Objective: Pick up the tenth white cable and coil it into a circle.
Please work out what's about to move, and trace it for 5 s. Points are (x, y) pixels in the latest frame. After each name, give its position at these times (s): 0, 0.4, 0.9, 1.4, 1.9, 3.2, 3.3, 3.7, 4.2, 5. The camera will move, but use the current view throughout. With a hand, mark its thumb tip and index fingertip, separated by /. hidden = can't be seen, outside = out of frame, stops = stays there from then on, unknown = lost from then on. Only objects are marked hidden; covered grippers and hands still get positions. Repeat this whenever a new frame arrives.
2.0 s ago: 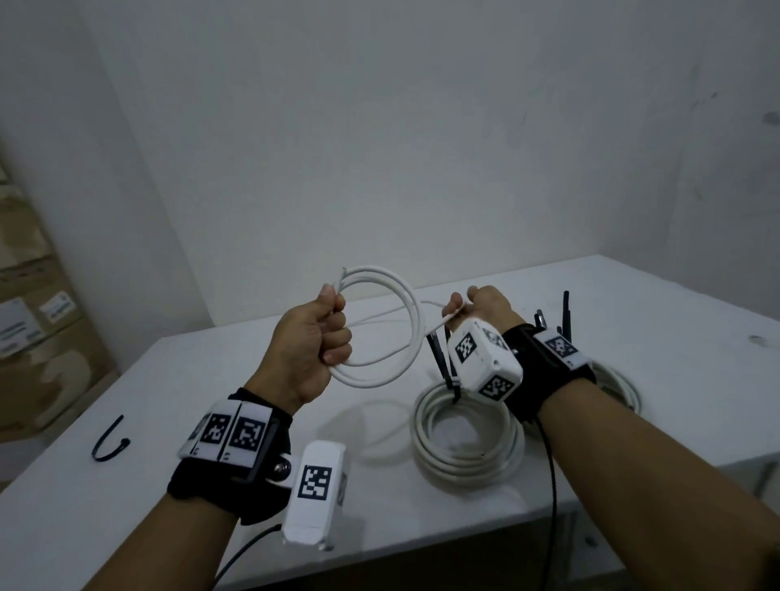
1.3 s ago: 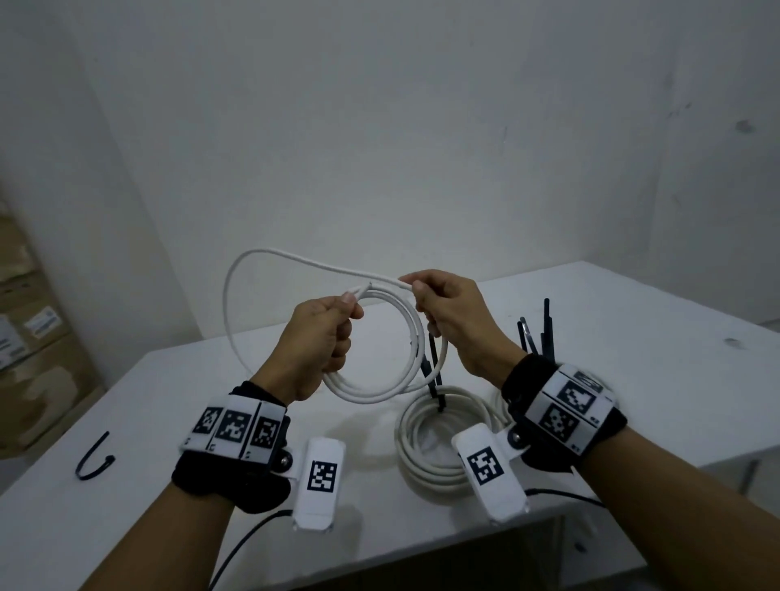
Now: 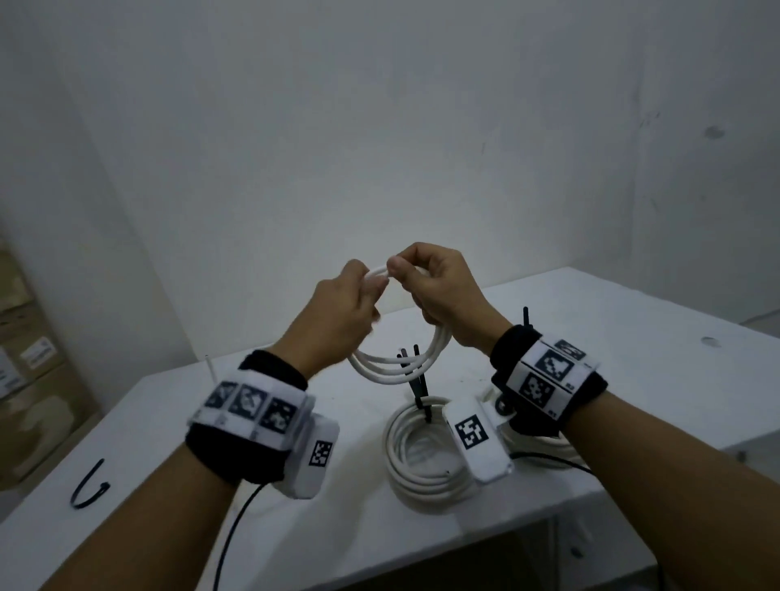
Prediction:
white cable: (397, 329) (345, 300) (326, 292) (309, 331) (337, 346) (356, 355) (349, 343) (299, 302) (321, 337) (342, 357)
left hand: (384, 269)/(374, 291) (311, 255)/(325, 264) (273, 261)/(290, 265) (258, 297)/(273, 302) (300, 308)/(316, 317) (341, 313)/(336, 333) (330, 302)/(321, 321) (260, 276)/(266, 293) (281, 298)/(284, 323) (312, 318)/(319, 339)
right hand: (391, 257)/(396, 276) (391, 289)/(402, 301) (317, 399)/(312, 433) (366, 340)/(361, 338) (373, 280)/(348, 308) (370, 320)/(362, 311) (358, 311)/(355, 295) (318, 402)/(323, 433) (353, 339)/(322, 351) (370, 304)/(361, 344)

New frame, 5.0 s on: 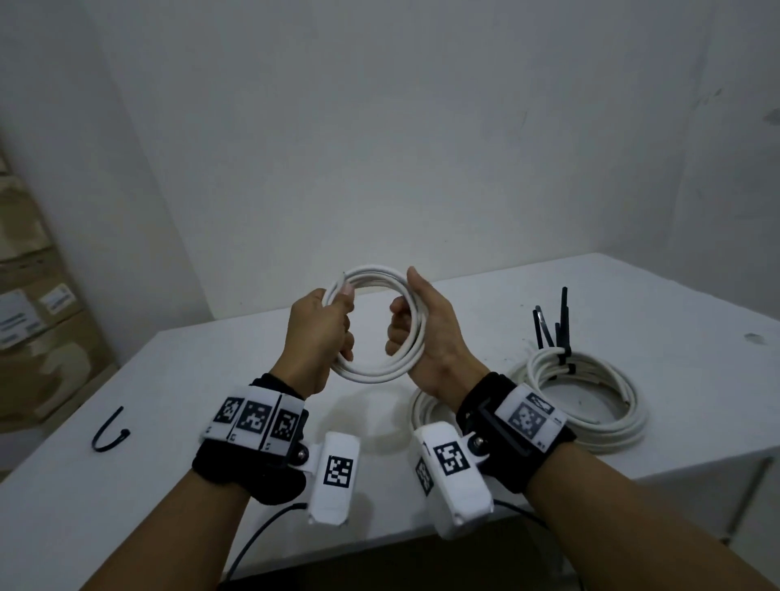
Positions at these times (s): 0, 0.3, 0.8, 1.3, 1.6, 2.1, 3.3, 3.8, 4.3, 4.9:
white cable: (375, 323) (370, 326) (379, 326) (374, 345) (372, 345) (377, 360) (362, 352) (342, 353) (215, 386) (50, 438)
left hand: (346, 280)/(352, 303) (339, 282)/(342, 287) (347, 282)/(357, 291) (359, 285)/(354, 299) (359, 283)/(355, 295) (375, 297)/(367, 309) (330, 289)/(342, 319) (319, 291)/(312, 313) (184, 328)/(158, 346) (32, 382)/(22, 398)
right hand: (409, 269)/(398, 311) (400, 282)/(390, 302) (404, 278)/(401, 302) (383, 295)/(387, 291) (383, 296)/(393, 290) (386, 298)/(383, 310) (392, 296)/(380, 322) (365, 299)/(357, 325) (278, 327)/(270, 341) (136, 423)/(118, 422)

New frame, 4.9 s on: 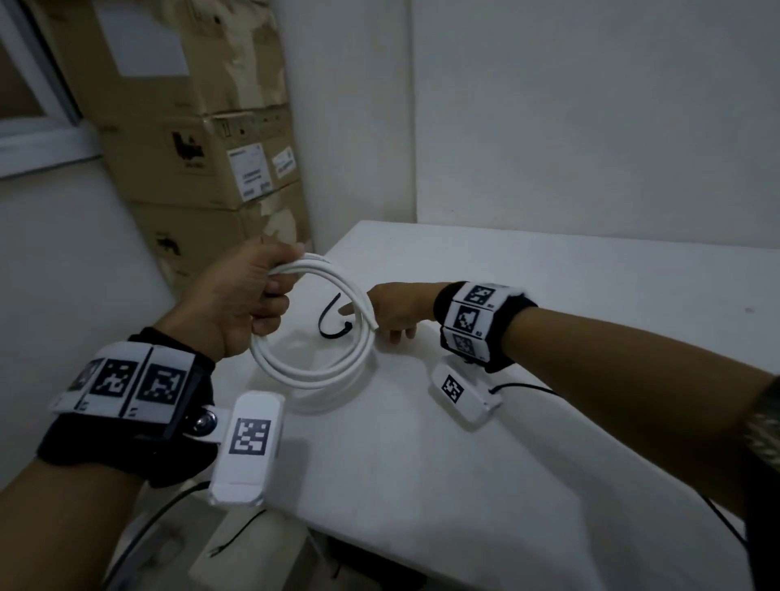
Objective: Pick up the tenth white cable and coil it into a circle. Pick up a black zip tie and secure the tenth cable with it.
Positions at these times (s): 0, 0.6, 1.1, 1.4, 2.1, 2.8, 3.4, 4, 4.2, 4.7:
white cable: (313, 322) (413, 322) outside outside outside outside outside outside outside outside
black zip tie: (331, 319) (496, 303) outside outside outside outside outside outside outside outside
left hand: (301, 248)/(299, 266) (404, 235)/(385, 247) outside outside outside outside outside outside outside outside
right hand: (365, 322)/(343, 312) (507, 296)/(501, 308) outside outside unknown

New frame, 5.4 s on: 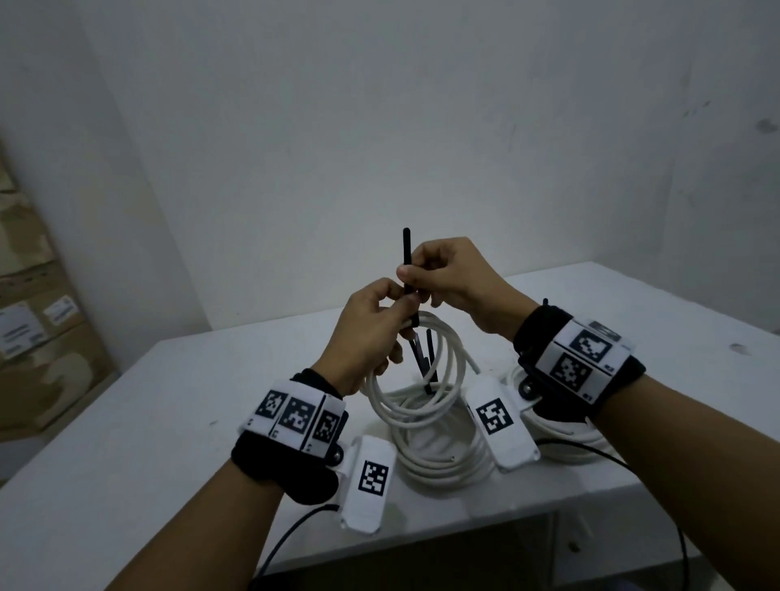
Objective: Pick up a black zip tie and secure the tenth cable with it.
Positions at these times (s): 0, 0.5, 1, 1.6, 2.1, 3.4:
white cable: (416, 372) (391, 345) (399, 328) (445, 339) (494, 347) (560, 385)
black zip tie: (409, 275) (356, 257) (363, 249) (417, 261) (466, 272) (531, 330)
left hand: (415, 290)/(414, 304) (364, 267)/(362, 286) (370, 276)/(373, 295) (409, 314)/(415, 332) (454, 324)/(458, 345) (526, 365)/(500, 366)
right hand: (399, 270)/(410, 283) (421, 291)/(414, 305) (433, 289)/(428, 305) (482, 313)/(472, 320) (540, 314)/(534, 325) (592, 366)/(614, 394)

